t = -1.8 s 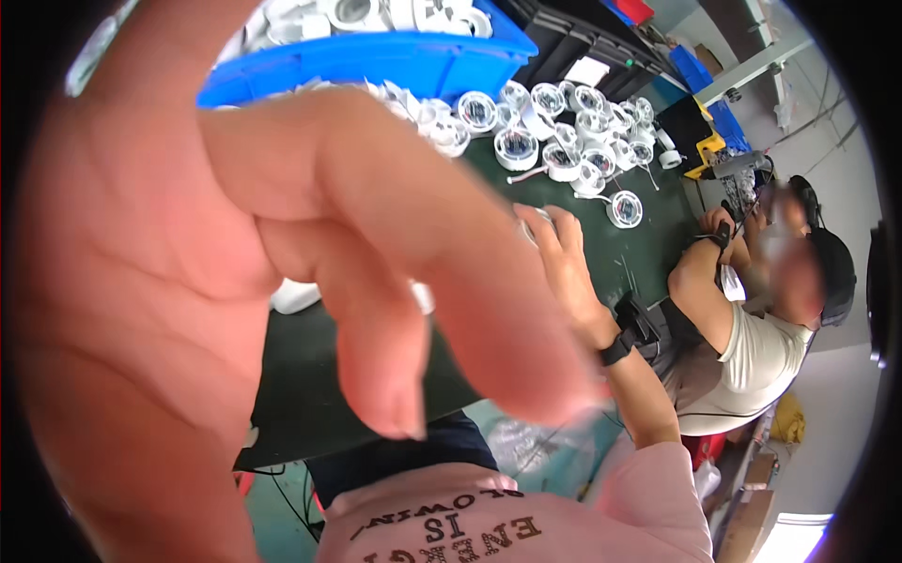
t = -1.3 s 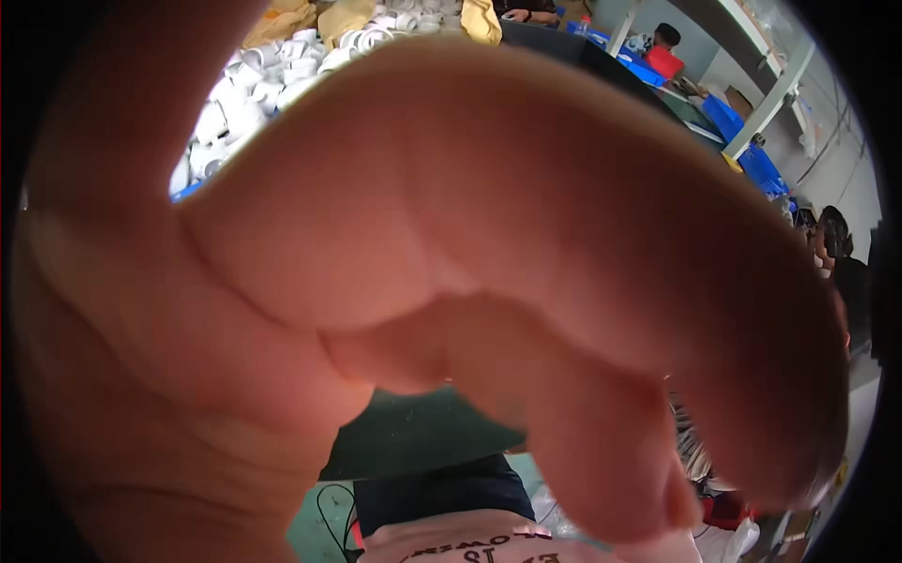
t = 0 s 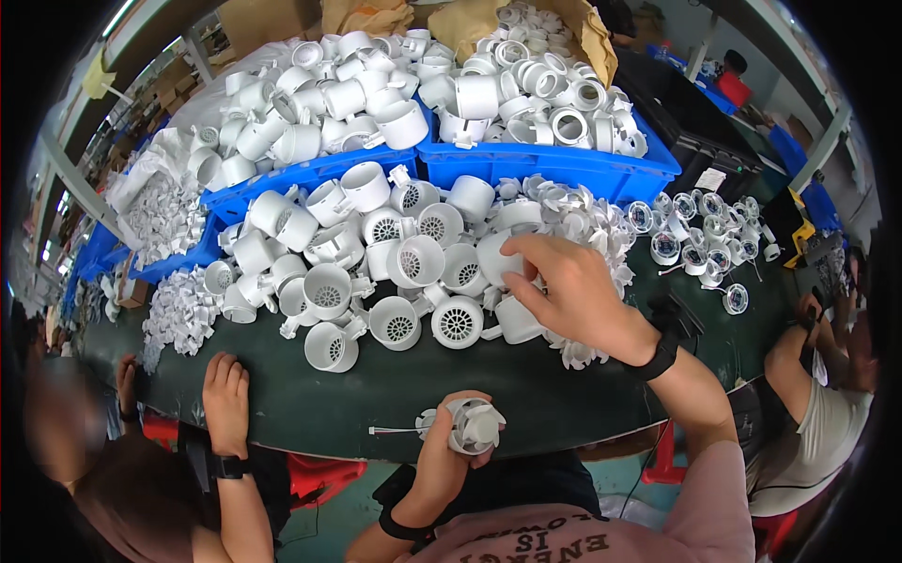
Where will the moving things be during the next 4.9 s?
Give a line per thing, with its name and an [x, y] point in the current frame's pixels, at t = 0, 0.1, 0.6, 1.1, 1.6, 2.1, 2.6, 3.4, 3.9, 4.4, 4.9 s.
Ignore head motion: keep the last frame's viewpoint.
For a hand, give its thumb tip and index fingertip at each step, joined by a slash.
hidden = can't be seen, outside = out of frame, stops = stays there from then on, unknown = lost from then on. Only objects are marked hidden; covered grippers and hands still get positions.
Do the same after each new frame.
white motor module with wire: [468, 424] [461, 428] [482, 442] [501, 431] [504, 437] [513, 447] [568, 444] [610, 381] [591, 379] [593, 388] [539, 402]
white fan impeller: [483, 425] [475, 432] [493, 448] [513, 444] [517, 447] [522, 457] [564, 458] [574, 417] [580, 387] hidden hidden
white plastic ring cover: hidden hidden hidden hidden hidden [624, 115] [634, 269] [630, 352] [614, 379] [613, 387] [559, 393]
left hand: [437, 401]/[485, 395] [431, 405]/[473, 392] [473, 423]/[493, 419] [496, 421]/[513, 417] [498, 424]/[515, 418] [509, 435]/[523, 429] [558, 441]/[559, 431] [604, 378]/[594, 367] [567, 367]/[573, 360] [578, 398]/[570, 365] [559, 414]/[524, 374]
right hand: [516, 278]/[515, 254] [534, 264]/[534, 241] [594, 138]/[619, 102] [561, 139]/[576, 124] [571, 131]/[582, 119] [625, 120]/[626, 115] [644, 273]/[632, 244] [619, 392]/[601, 319] [582, 423]/[587, 345] [580, 422]/[582, 349] [565, 443]/[580, 365]

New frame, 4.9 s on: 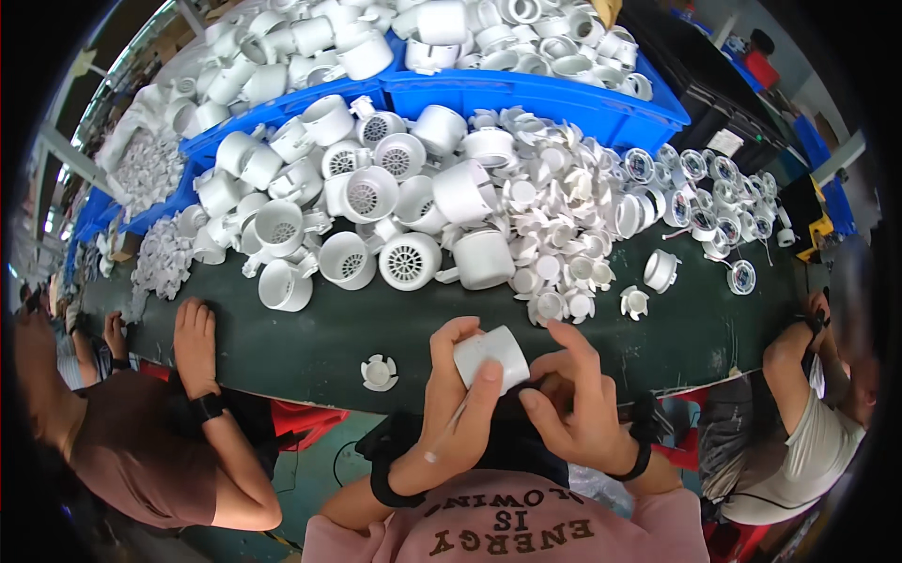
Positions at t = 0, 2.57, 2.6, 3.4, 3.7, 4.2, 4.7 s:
white motor module with wire: [475, 363] [241, 323] [245, 319] [262, 314] [262, 314] [262, 314] hidden
white fan impeller: [378, 373] [461, 383] [477, 378] [638, 302] stops
white fan impeller: [634, 301] [634, 301] [634, 301] [634, 301] [634, 301] [634, 301] [677, 336]
white plastic ring cover: [505, 355] [258, 330] [261, 325] [292, 318] [292, 318] hidden hidden
white motor module with wire: [741, 277] [741, 277] [741, 277] [750, 275] [727, 287] [713, 287] [709, 312]
left hand: [511, 379]/[481, 326] [229, 330]/[228, 318] [229, 327]/[228, 317] [389, 368]/[380, 337] [418, 385]/[418, 356] [444, 385]/[450, 354] [574, 442]/[586, 381]
right hand: [520, 412]/[546, 325] [474, 401]/[453, 380] [488, 401]/[468, 379] [734, 290]/[745, 261] [730, 300]/[726, 274] [709, 306]/[714, 276] [717, 336]/[698, 293]

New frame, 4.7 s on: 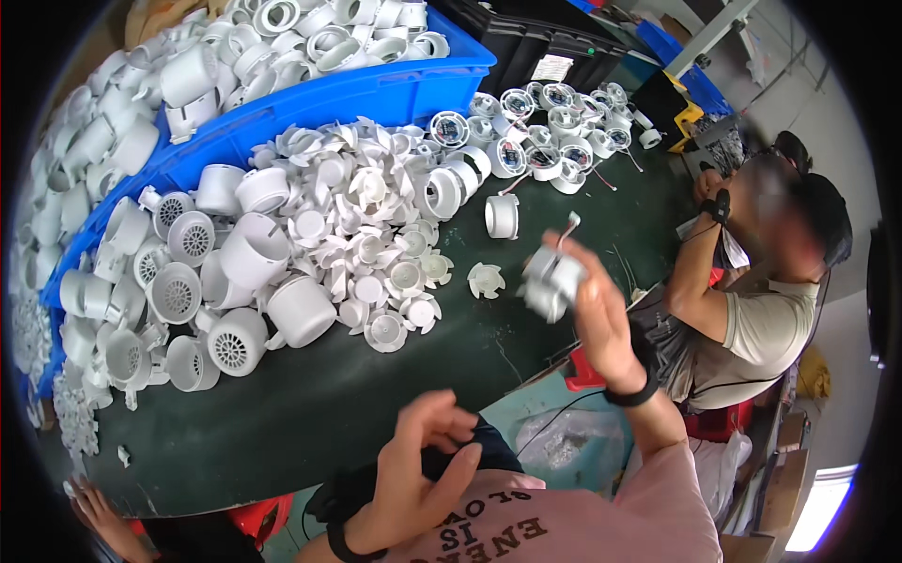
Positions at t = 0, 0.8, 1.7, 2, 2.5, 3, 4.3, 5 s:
white fan impeller: [543, 297] [433, 410] hidden hidden hidden hidden hidden hidden
white plastic ring cover: [502, 215] [481, 371] [385, 413] [393, 423] [402, 433] [405, 449] [408, 344] [379, 358]
white motor module with wire: [557, 274] [415, 394] [345, 429] [347, 435] [356, 451] [357, 468] [447, 339] [430, 359]
white fan housing with grille: [300, 311] [300, 311] [300, 311] [300, 311] [300, 311] [300, 311] [319, 351] [367, 415]
left hand: [471, 455]/[452, 393] [372, 356]/[418, 335] [336, 397]/[359, 380] [337, 411]/[358, 385] [345, 432]/[369, 396] [344, 454]/[368, 409] [308, 375]/[298, 339] [350, 428]/[358, 400]
right hand: [586, 285]/[550, 242] [494, 406]/[461, 303] [393, 451]/[368, 394] [395, 460]/[379, 408] [401, 473]/[384, 421] [413, 493]/[397, 445] [443, 364]/[426, 299] [466, 363]/[388, 322]

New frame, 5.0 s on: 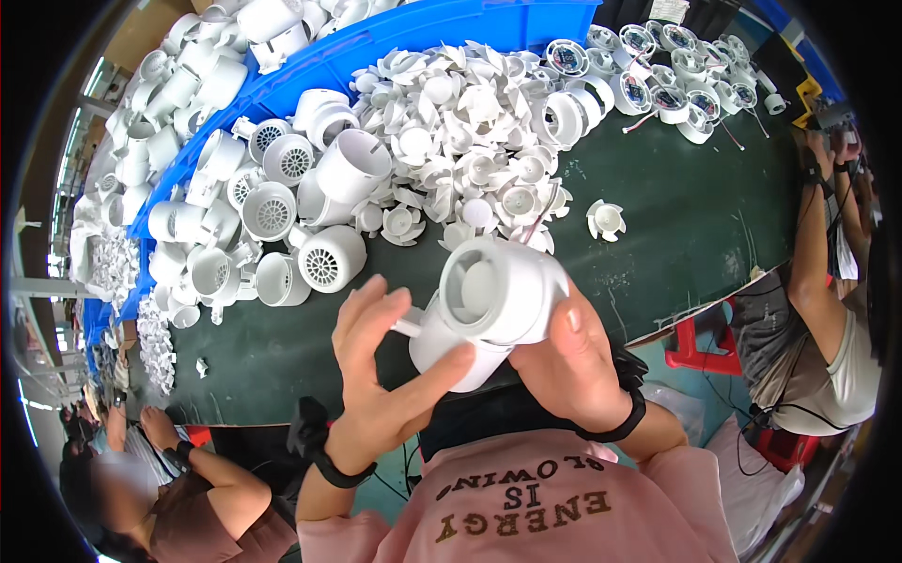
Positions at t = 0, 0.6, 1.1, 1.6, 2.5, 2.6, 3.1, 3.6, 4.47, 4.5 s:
white fan impeller: [606, 220] [606, 220] [606, 220] [606, 220] [606, 220] [606, 220] [606, 220] [599, 219] [502, 404] [491, 400]
white plastic ring cover: [476, 287] [504, 254] hidden hidden hidden hidden hidden hidden hidden hidden
white motor module with wire: [533, 296] [555, 273] [482, 337] [446, 381] [245, 348] [246, 338] [236, 342] stops
white fan housing with grille: [454, 349] [367, 212] [443, 340] [412, 380] [256, 346] [257, 337] [244, 341] stops
white motor module with wire: [630, 94] [630, 94] [630, 94] [630, 94] [632, 98] [637, 102] [617, 205] [611, 210] [477, 377] [465, 375]
left hand: [434, 360]/[445, 330] [385, 240]/[312, 168] [402, 356]/[417, 286] [394, 376]/[425, 333] [235, 350]/[221, 328] [227, 349]/[213, 334] [324, 385]/[286, 346] [367, 376]/[336, 328] [476, 395]/[467, 347] [459, 392]/[457, 347]
right hand: [572, 307]/[493, 250] [583, 286]/[538, 224] [476, 385]/[468, 284] [461, 417]/[436, 339] [633, 119]/[618, 78] [640, 126]/[628, 86] [632, 220]/[615, 177] [619, 229]/[608, 185] [576, 152]/[569, 127] [580, 155]/[573, 136]

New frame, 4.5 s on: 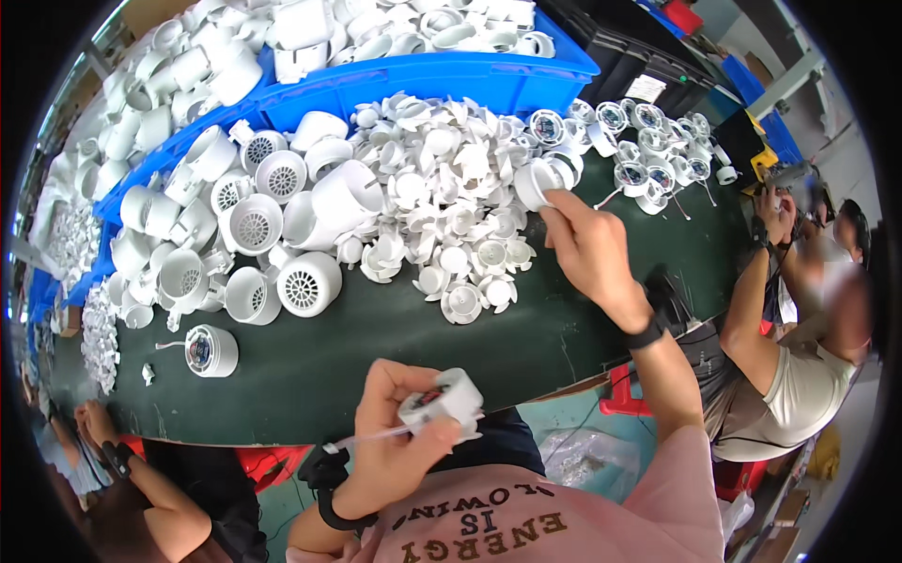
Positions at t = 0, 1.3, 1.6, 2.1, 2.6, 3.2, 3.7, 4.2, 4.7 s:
white motor module with wire: [441, 403] [410, 404] [419, 412] [484, 374] [487, 364] [418, 404] [425, 400] [203, 377] [208, 370]
white plastic ring cover: [537, 184] [451, 394] [454, 404] [479, 341] [459, 351] hidden hidden hidden hidden
white fan housing with grille: [309, 283] [309, 283] [309, 283] [309, 283] [305, 297] [387, 405] [400, 399] [210, 376] [217, 370]
white motor module with wire: hidden [652, 205] [652, 205] [652, 205] [652, 205] [652, 205] [652, 205] [657, 199] [633, 262]
left hand: [442, 415]/[431, 377] [418, 405]/[413, 356] [428, 419]/[419, 363] [469, 439]/[446, 334] [318, 341]/[275, 275] [380, 408]/[382, 367] [439, 445]/[382, 359] [184, 367]/[192, 353] [274, 398]/[244, 360]
right hand: [551, 217]/[547, 199] [452, 393]/[430, 344] [449, 407]/[427, 351] [469, 394]/[481, 301] [483, 384]/[453, 319] [419, 449]/[412, 361] [422, 446]/[425, 358] [641, 203]/[659, 176] [633, 244]/[624, 223]

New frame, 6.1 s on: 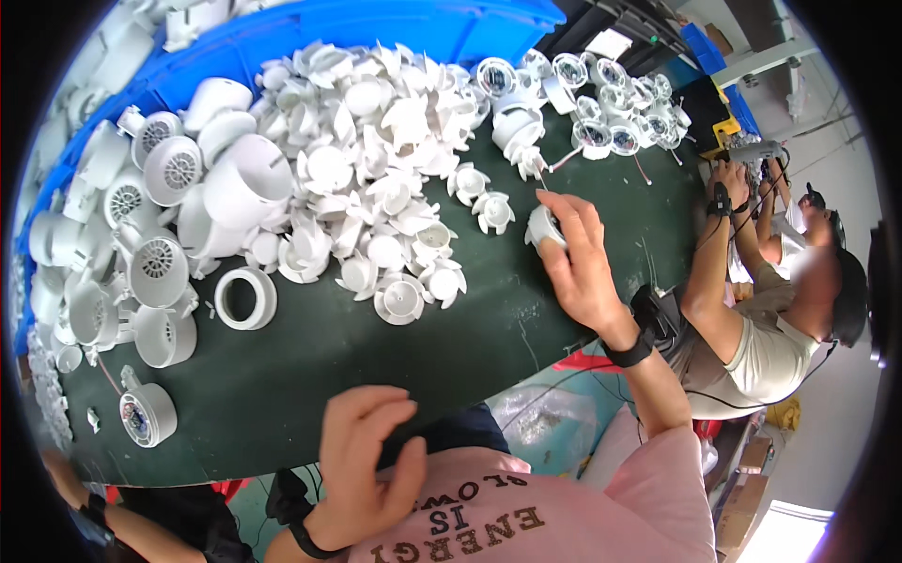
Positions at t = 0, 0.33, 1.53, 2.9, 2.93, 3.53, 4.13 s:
white motor module with wire: [548, 225] [465, 419] [515, 485] [400, 446] [388, 448] [380, 460] [331, 442]
white fan impeller: [534, 234] [447, 433] hidden hidden hidden hidden hidden
white plastic ring cover: [517, 129] [517, 129] [483, 433] [439, 424] [432, 422] [421, 434] [374, 400]
left hand: [404, 444]/[401, 410] [369, 422]/[407, 367] [420, 436]/[440, 391] [359, 402]/[384, 373] [362, 399]/[385, 369] [371, 424]/[388, 389] [374, 417]/[341, 354]
right hand: [558, 245]/[550, 199] [485, 449]/[435, 369] [470, 416]/[438, 400] [450, 444]/[423, 405] [446, 446]/[417, 408] [433, 463]/[409, 398] [416, 447]/[410, 383]

